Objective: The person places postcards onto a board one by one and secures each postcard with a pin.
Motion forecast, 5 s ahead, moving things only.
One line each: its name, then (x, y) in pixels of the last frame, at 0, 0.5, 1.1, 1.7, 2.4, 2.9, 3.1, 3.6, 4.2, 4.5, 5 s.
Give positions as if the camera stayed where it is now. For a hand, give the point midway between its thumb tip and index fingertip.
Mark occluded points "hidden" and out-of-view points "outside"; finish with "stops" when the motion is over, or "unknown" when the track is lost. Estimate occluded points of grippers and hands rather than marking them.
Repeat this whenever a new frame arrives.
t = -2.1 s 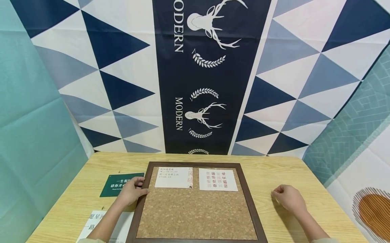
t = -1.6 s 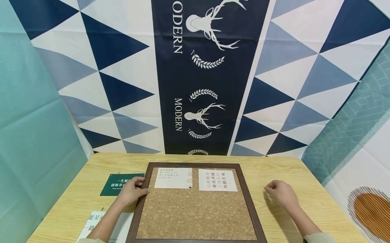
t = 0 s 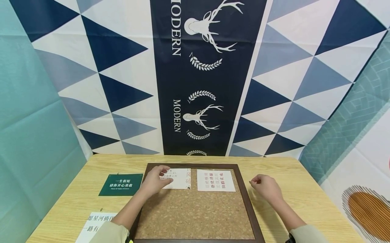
small brass thumbtack: (250, 182) (246, 181) (243, 182) (240, 183) (238, 185) (234, 186) stops
left hand: (177, 175) (190, 175) (200, 177) (209, 182) (212, 184) stops
right hand: (258, 184) (254, 183) (251, 183) (249, 184) (245, 186) (242, 188) stops

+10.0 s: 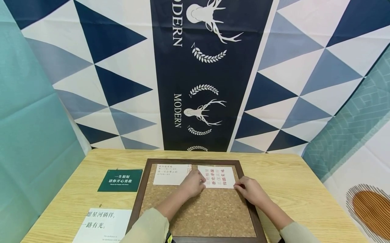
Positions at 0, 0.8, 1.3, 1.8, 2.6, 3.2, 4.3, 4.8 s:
left hand: (211, 185) (211, 185) (211, 185) (211, 185) (212, 185) (213, 183) (187, 173) (174, 171)
right hand: (241, 188) (241, 188) (241, 188) (241, 188) (247, 181) stops

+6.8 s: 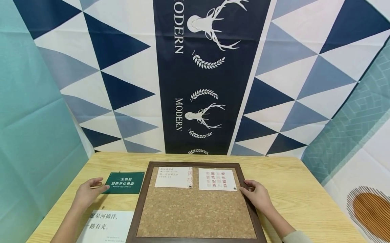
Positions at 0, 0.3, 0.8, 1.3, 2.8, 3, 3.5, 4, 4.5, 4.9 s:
dark green postcard with white text: (123, 183) (124, 183) (123, 183) (123, 183) (122, 185) (120, 186) (117, 183) (121, 182) (129, 183) (135, 183)
left hand: (111, 182) (113, 184) (113, 188) (112, 188) (109, 185) (107, 185) (103, 185) (109, 183) (117, 183) (123, 182)

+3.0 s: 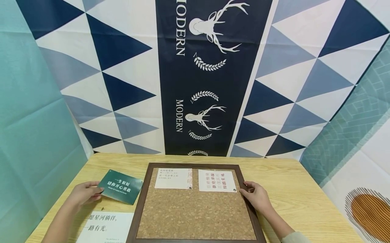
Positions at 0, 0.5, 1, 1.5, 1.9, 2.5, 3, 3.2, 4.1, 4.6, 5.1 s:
dark green postcard with white text: (120, 187) (117, 184) (121, 183) (129, 184) (135, 184) (145, 187) (155, 193) (159, 195) (165, 200) (167, 203) (169, 206)
left hand: (106, 187) (103, 186) (109, 185) (117, 184) (123, 183) (133, 185) (144, 191) (147, 192) (154, 196) (155, 201) (157, 204)

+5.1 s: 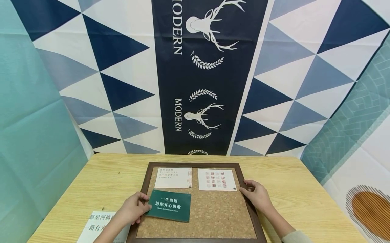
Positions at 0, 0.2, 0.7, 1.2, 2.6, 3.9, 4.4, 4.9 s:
left hand: (157, 203) (158, 203) (159, 206) (158, 207) (123, 177) (124, 172) (125, 174) (123, 175)

